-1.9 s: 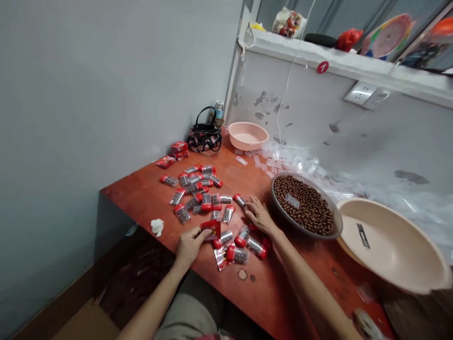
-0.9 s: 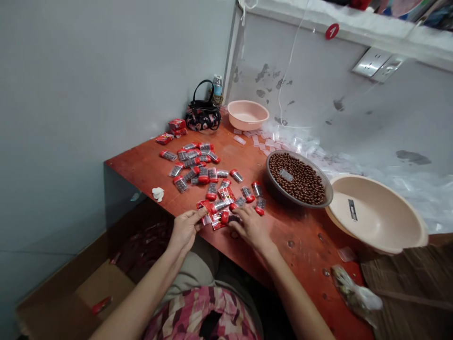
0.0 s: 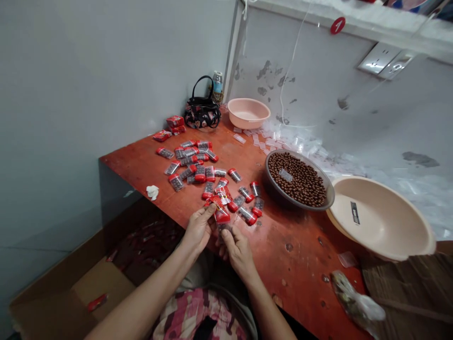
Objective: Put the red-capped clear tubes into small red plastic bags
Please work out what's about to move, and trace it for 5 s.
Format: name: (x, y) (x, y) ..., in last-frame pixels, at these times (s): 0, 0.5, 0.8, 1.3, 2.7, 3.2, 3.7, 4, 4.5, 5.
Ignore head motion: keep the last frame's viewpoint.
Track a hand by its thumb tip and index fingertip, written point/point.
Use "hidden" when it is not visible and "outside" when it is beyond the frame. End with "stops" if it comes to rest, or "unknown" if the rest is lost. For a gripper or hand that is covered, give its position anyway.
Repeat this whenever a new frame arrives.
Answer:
small red plastic bag: (215, 207) (226, 204) (226, 203) (231, 213) (223, 202) (224, 214) hidden hidden hidden hidden
small red plastic bag: (216, 221) (216, 221) (216, 221) (216, 221) (216, 221) (216, 221) (216, 221) (216, 221) (223, 217) (221, 232)
left hand: (216, 206)/(217, 208) (225, 212)/(228, 219) (228, 213)/(229, 218) (231, 224)/(228, 232) (225, 213)/(227, 217) (225, 221)/(228, 233) (176, 241)/(181, 236) (217, 226)/(221, 215) (217, 222)/(223, 218) (221, 228)/(221, 236)
right hand: (226, 231)/(221, 235) (229, 228)/(223, 232) (229, 226)/(225, 230) (239, 220)/(237, 213) (228, 232)/(228, 227) (229, 229)/(236, 225) (227, 228)/(232, 226) (231, 228)/(232, 230) (230, 221)/(233, 214) (224, 225)/(223, 214)

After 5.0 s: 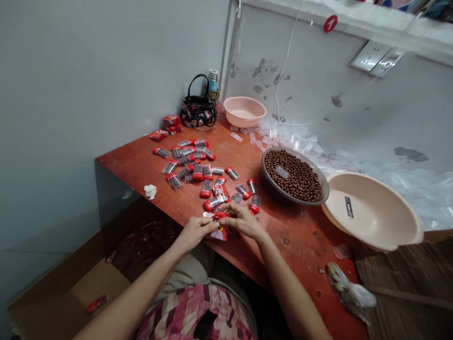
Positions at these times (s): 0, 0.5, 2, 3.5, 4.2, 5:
small red plastic bag: (219, 229) (210, 217) (214, 206) (209, 208) (220, 225) (213, 205)
red-capped clear tube: (212, 203) (210, 203) (218, 224) (214, 227) (216, 237) (219, 222)
left hand: (219, 224)/(220, 232) (205, 219)/(205, 225) (217, 217)/(219, 226) (213, 217)/(214, 224) (221, 232)/(223, 232) (216, 215)/(216, 221)
right hand: (222, 221)/(221, 211) (220, 202)/(213, 198) (216, 229)/(214, 237) (220, 233)/(220, 233) (233, 203)/(230, 205) (219, 231)/(220, 230)

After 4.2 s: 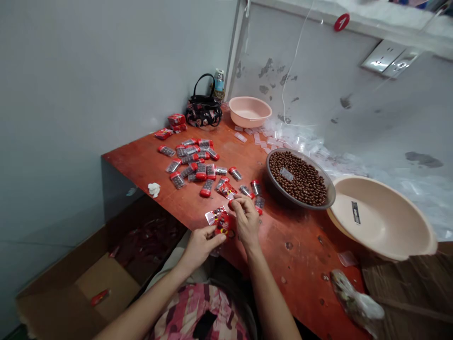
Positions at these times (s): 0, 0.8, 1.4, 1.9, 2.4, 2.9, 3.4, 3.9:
small red plastic bag: (223, 226) (216, 205) (218, 217) (210, 218) (167, 224) hidden hidden hidden
red-capped clear tube: (219, 238) (222, 223) (216, 234) (212, 235) hidden hidden hidden hidden
small red plastic bag: (213, 216) (213, 216) (213, 216) (213, 216) (213, 216) (213, 216) (226, 221) (228, 230)
left hand: (224, 233)/(225, 232) (219, 215)/(219, 221) (218, 226)/(217, 236) (217, 230)/(215, 234) (175, 240)/(179, 236) (218, 218)/(222, 210) (219, 220)/(221, 210) (225, 231)/(220, 241)
right hand: (236, 204)/(233, 206) (221, 231)/(223, 231) (217, 240)/(220, 240) (215, 238)/(218, 240) (207, 240)/(214, 240) (228, 227)/(230, 236) (230, 217)/(233, 208) (232, 221)/(229, 216)

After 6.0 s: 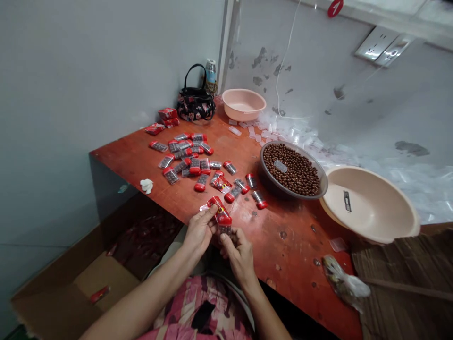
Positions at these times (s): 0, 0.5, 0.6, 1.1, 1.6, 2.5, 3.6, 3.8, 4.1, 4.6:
small red plastic bag: (205, 208) (205, 208) (205, 208) (205, 208) (205, 208) (205, 208) (205, 208) (205, 208) (214, 209) (224, 225)
left hand: (217, 207)/(217, 209) (227, 217)/(228, 219) (227, 218)/(229, 221) (227, 217)/(229, 225) (222, 215)/(225, 222) (220, 221)/(222, 224) (187, 231)/(188, 222) (212, 215)/(214, 205) (212, 212)/(215, 205) (218, 224)/(217, 230)
right hand: (225, 236)/(225, 235) (227, 234)/(227, 232) (229, 233)/(227, 234) (229, 229)/(228, 235) (226, 227)/(225, 229) (225, 229)/(228, 228) (220, 223)/(222, 226) (224, 225)/(224, 229) (227, 217)/(227, 216) (224, 220)/(223, 211)

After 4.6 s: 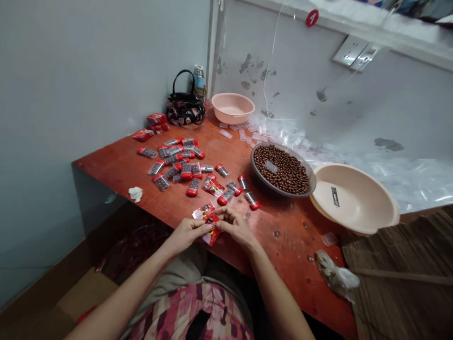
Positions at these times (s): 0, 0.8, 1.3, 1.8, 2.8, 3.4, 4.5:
small red plastic bag: (212, 230) (202, 208) (205, 212) (215, 210) (213, 205) (210, 209) (205, 214)
red-capped clear tube: (252, 200) (246, 211) (219, 226) (222, 224) (219, 224) (217, 227) (213, 230)
left hand: (211, 228)/(211, 235) (204, 210)/(203, 211) (210, 209)/(210, 211) (221, 215)/(221, 214) (218, 216)/(219, 219) (217, 218)/(217, 222) (214, 224)/(215, 225)
right hand: (217, 224)/(216, 215) (247, 218)/(247, 218) (217, 236)/(220, 240) (219, 234)/(222, 236) (224, 230)/(222, 226) (222, 235)/(224, 230) (221, 235)/(221, 234)

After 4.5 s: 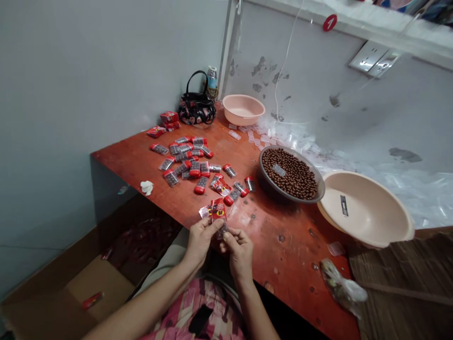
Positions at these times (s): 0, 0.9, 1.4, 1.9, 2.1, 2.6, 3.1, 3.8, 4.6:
small red plastic bag: (217, 210) (156, 227) hidden hidden hidden hidden hidden hidden hidden
small red plastic bag: (204, 212) (204, 212) (204, 212) (204, 212) (204, 212) (209, 210) (209, 211) (200, 203) (210, 206)
red-capped clear tube: (231, 196) (231, 196) (231, 196) (231, 196) (231, 196) (231, 196) (231, 196) (236, 207) (224, 221)
left hand: (221, 222)/(222, 223) (178, 237)/(182, 231) (212, 214)/(214, 205) (213, 210)/(216, 206) (212, 209)/(216, 206) (211, 210)/(216, 204) (213, 220)/(212, 231) (206, 204)/(206, 205) (211, 202)/(210, 201)
right hand: (227, 234)/(226, 233) (249, 238)/(241, 232) unknown

